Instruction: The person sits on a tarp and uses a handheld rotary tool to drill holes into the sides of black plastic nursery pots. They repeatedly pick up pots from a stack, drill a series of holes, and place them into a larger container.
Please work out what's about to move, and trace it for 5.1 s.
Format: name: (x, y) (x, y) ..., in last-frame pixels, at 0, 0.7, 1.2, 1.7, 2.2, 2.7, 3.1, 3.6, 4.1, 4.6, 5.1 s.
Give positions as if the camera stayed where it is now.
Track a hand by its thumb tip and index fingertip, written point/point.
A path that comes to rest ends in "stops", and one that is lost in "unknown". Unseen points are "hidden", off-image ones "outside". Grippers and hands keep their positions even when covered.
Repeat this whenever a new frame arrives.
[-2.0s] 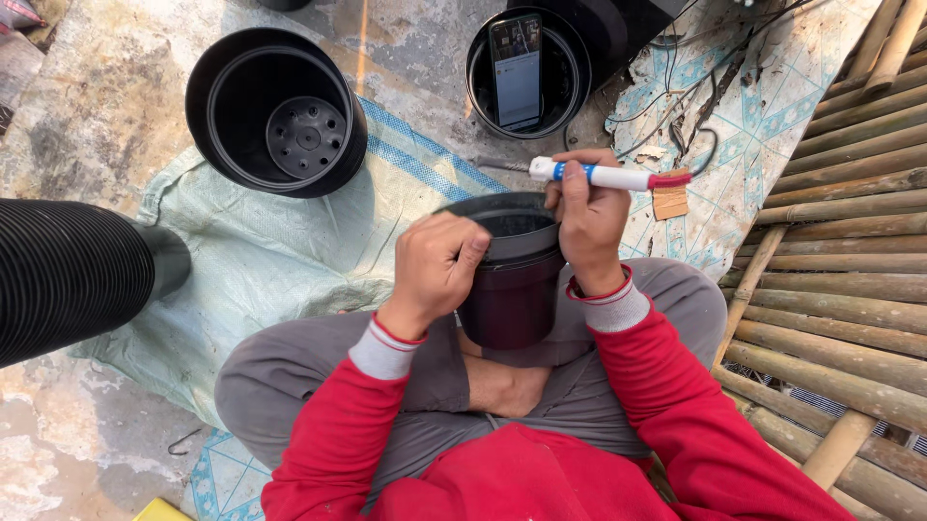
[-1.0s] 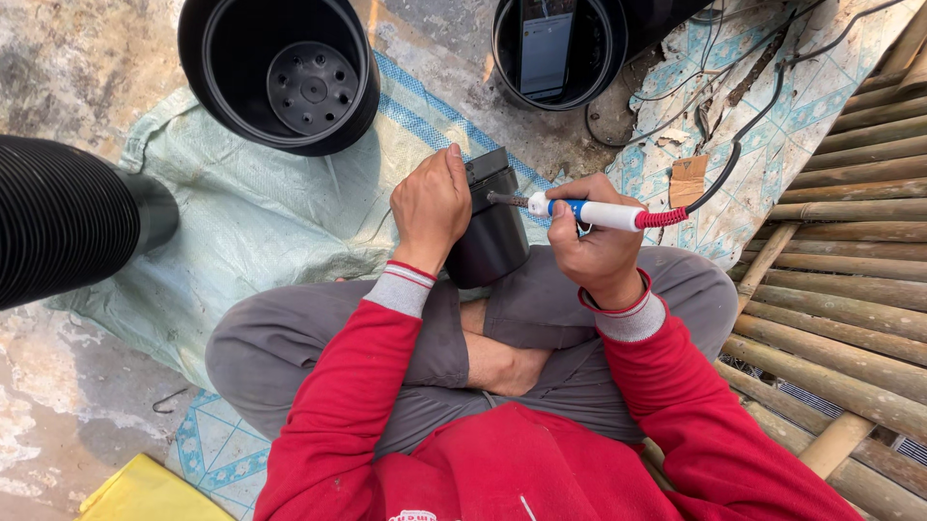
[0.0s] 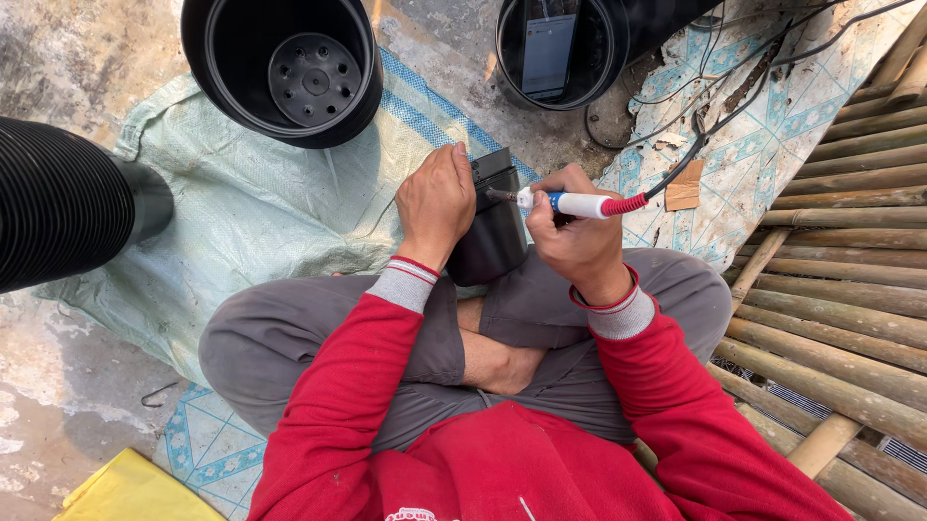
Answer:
white and blue soldering iron: (568, 203) (556, 204) (637, 128) (613, 152) (661, 128) (715, 119) (710, 124) (732, 142) (710, 141) (738, 168) (647, 178)
dark gray plastic template pot: (488, 164) (488, 167) (510, 149) (527, 210) (484, 215) hidden hidden (277, 30) (277, 32) (317, 54) (517, 210)
black plastic nursery pot: (488, 233) (486, 236) (518, 241) (520, 282) (510, 301) hidden hidden hidden hidden hidden hidden
black plastic nursery pot: (284, 58) (284, 58) (284, 58) (284, 58) (284, 58) (284, 58) (284, 58) (284, 58) (284, 58) (417, 96) (529, 284)
left hand: (459, 147)/(458, 169) (460, 147)/(457, 171) (423, 135)/(441, 174) (505, 188)/(501, 197) (460, 282)/(450, 255) unknown
right hand: (537, 193)/(540, 193) (528, 196)/(533, 195) (645, 125)/(626, 112) (609, 137)/(595, 136) (681, 117)/(656, 110) (732, 120)/(704, 116) (733, 112)/(703, 110) (750, 130)/(723, 124) (728, 131)/(702, 122) (752, 169)/(738, 144) (642, 182)/(635, 154)

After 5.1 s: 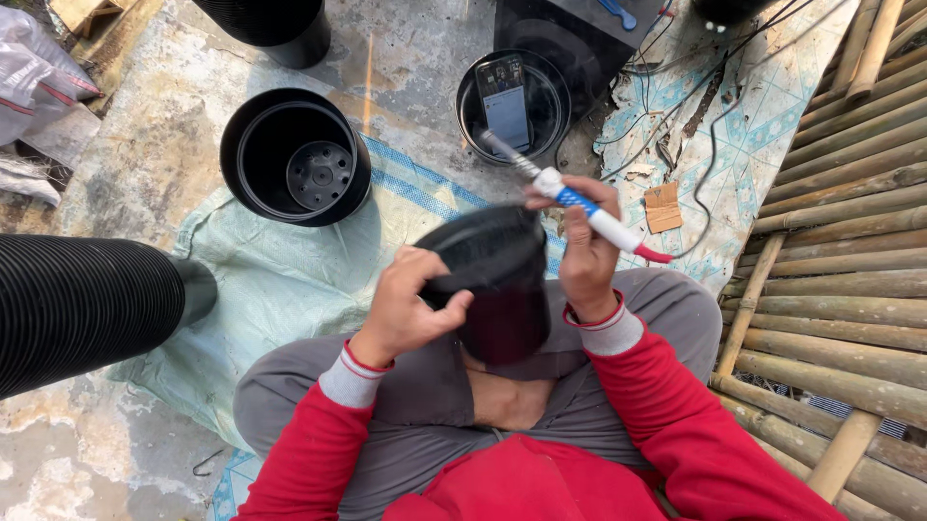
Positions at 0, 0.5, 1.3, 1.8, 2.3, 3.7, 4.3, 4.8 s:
white and blue soldering iron: (579, 204) (547, 213) (578, 230) (556, 241) (552, 243) (529, 248) (563, 185) (564, 193)
dark gray plastic template pot: (481, 249) (496, 261) (476, 221) (477, 220) (476, 221) (479, 222) (486, 222) (497, 256)
black plastic nursery pot: (501, 311) (504, 322) (481, 277) (483, 276) (482, 278) (482, 280) (498, 306) (499, 318)
left hand: (463, 296)/(439, 284) (480, 259)/(465, 280) (448, 210)/(451, 229) (448, 209)/(452, 226) (449, 208)/(452, 231) (450, 210)/(453, 233) (389, 210)/(413, 254) (472, 245)/(468, 261)
right hand: (575, 208)/(566, 186) (527, 206)/(528, 202) (561, 223)/(558, 217) (534, 235)/(533, 230) (531, 236)/(530, 231) (507, 246)/(509, 242) (584, 176)/(552, 172) (574, 182)/(554, 186)

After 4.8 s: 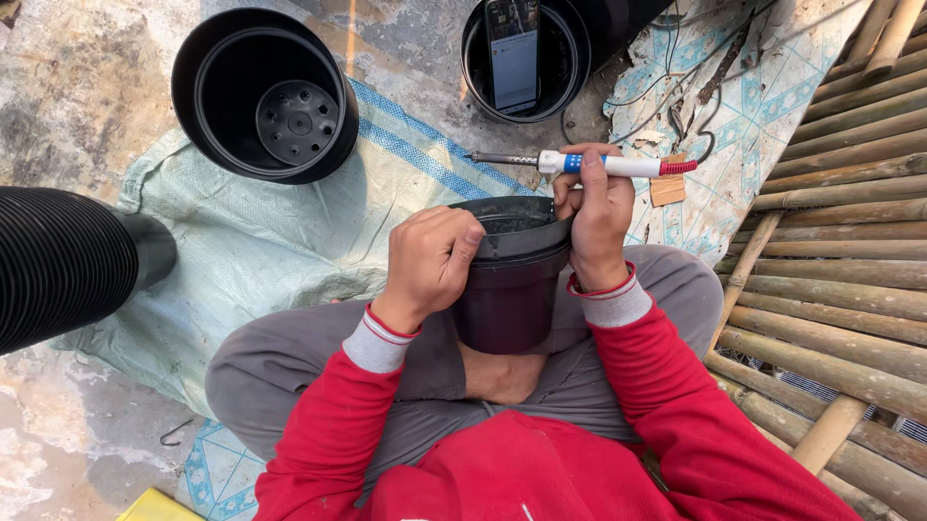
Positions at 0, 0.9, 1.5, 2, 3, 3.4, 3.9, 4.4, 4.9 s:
white and blue soldering iron: (582, 164) (579, 222) (568, 217) (555, 217) (549, 224) (622, 141) (599, 165) (611, 175) (574, 224)
dark gray plastic template pot: (507, 232) (471, 185) (471, 184) (468, 182) (470, 186) (485, 183) (505, 216) (491, 202) (467, 181)
black plastic nursery pot: (507, 301) (474, 250) (473, 249) (471, 248) (472, 250) (495, 265) (501, 286) (490, 268) (474, 244)
left hand: (485, 222)/(477, 237) (444, 171)/(442, 200) (443, 169)/(443, 204) (440, 170)/(439, 203) (443, 171)/(441, 205) (405, 168)/(418, 215) (418, 219)/(458, 193) (455, 190)/(448, 226) (435, 166)/(435, 207)
right hand: (596, 151)/(571, 154) (552, 208)/(553, 208) (540, 206)/(542, 206) (522, 207)/(526, 207) (523, 217)/(527, 216) (639, 140)/(615, 126) (609, 157)/(588, 152) (594, 164)/(595, 157) (547, 209)/(548, 210)

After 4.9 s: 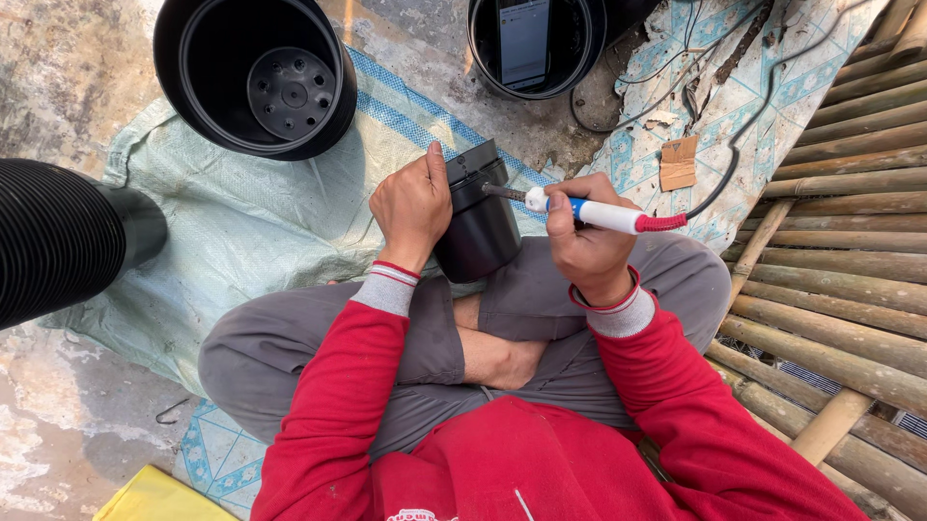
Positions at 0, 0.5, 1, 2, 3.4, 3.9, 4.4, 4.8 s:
white and blue soldering iron: (584, 210) (573, 204) (565, 197) (620, 191) (683, 128) (747, 125) (724, 128) (715, 130)
dark gray plastic template pot: (471, 161) (471, 160) (471, 163) (463, 164) (25, 299) outside outside (229, 49)
black plastic nursery pot: (477, 227) (476, 226) (477, 231) (470, 232) (249, 269) hidden hidden hidden
left hand: (438, 145)/(436, 188) (438, 146)/(437, 191) (439, 149)/(439, 185) (433, 140)/(434, 175) (203, 428)/(117, 422) unknown
right hand: (556, 194)/(557, 194) (545, 189)/(547, 191) (535, 185)/(538, 191) (584, 171)/(583, 170) (703, 113)/(669, 110) (776, 116)/(740, 102) (746, 112)/(711, 108) (738, 114)/(704, 112)

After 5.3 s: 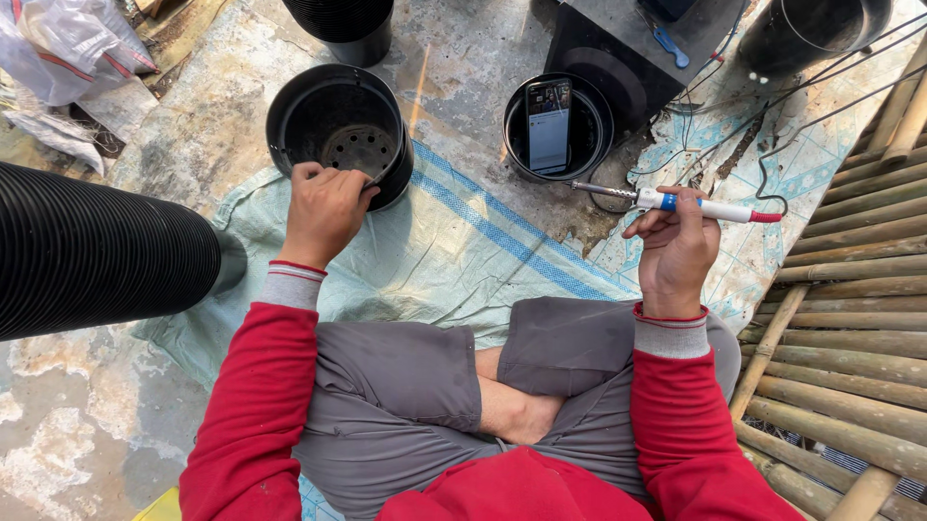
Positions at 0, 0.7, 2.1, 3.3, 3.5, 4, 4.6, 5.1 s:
white and blue soldering iron: (678, 204) (672, 204) (627, 253) (582, 255) (577, 254) (569, 243) (555, 245) (627, 202)
dark gray plastic template pot: (336, 130) (278, 83) (517, 229) (513, 220) (515, 219) (517, 222) (517, 224) (533, 228)
black plastic nursery pot: (388, 179) (343, 100) (510, 284) (510, 277) (511, 277) (512, 280) (510, 282) (525, 309)
left hand: (375, 188)/(361, 190) (351, 154)/(335, 160) (497, 214)/(483, 240) (495, 204)/(483, 238) (496, 205)/(486, 237) (499, 206)/(487, 235) (499, 208)/(487, 236) (450, 203)/(465, 236)
right hand: (691, 192)/(667, 191) (684, 193)/(661, 193) (608, 238)/(605, 238) (558, 243)/(562, 242) (553, 243)/(556, 243) (543, 237)/(549, 240) (531, 238)/(541, 240) (644, 199)/(617, 187)

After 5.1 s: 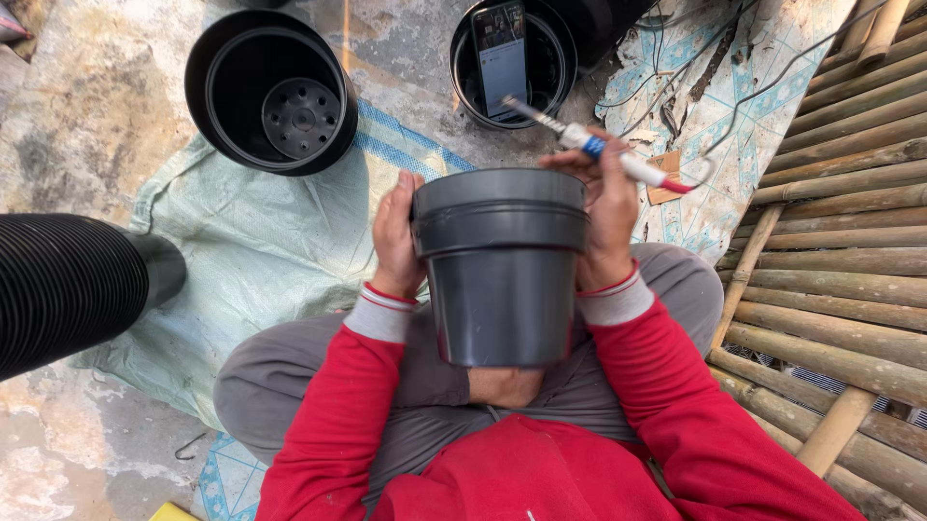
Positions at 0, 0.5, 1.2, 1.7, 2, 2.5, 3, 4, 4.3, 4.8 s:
white and blue soldering iron: (600, 149) (587, 168) (567, 218) (560, 216) (555, 216) (547, 211) (532, 212) (602, 156) (590, 169) (615, 194)
dark gray plastic template pot: (500, 191) (509, 232) (470, 183) (468, 182) (469, 182) (469, 183) (469, 183) (508, 222) (513, 231) (470, 186)
black plastic nursery pot: (501, 282) (506, 300) (473, 246) (471, 246) (471, 246) (471, 248) (472, 248) (506, 303) (513, 302) (475, 250)
left hand: (401, 173)/(424, 209) (497, 224)/(483, 225) (443, 169)/(437, 201) (443, 168)/(437, 201) (442, 168)/(436, 201) (442, 168)/(436, 200) (443, 170)/(436, 201) (379, 184)/(432, 187) (488, 231)/(484, 233) (439, 174)/(438, 201)
right hand: (619, 144)/(588, 132) (580, 154)/(566, 157) (541, 209)/(540, 204) (533, 208)/(533, 205) (529, 209)/(528, 205) (519, 207)/(521, 202) (507, 207)/(509, 207) (624, 147)/(588, 140) (590, 156)/(572, 153) (586, 179)/(585, 180)

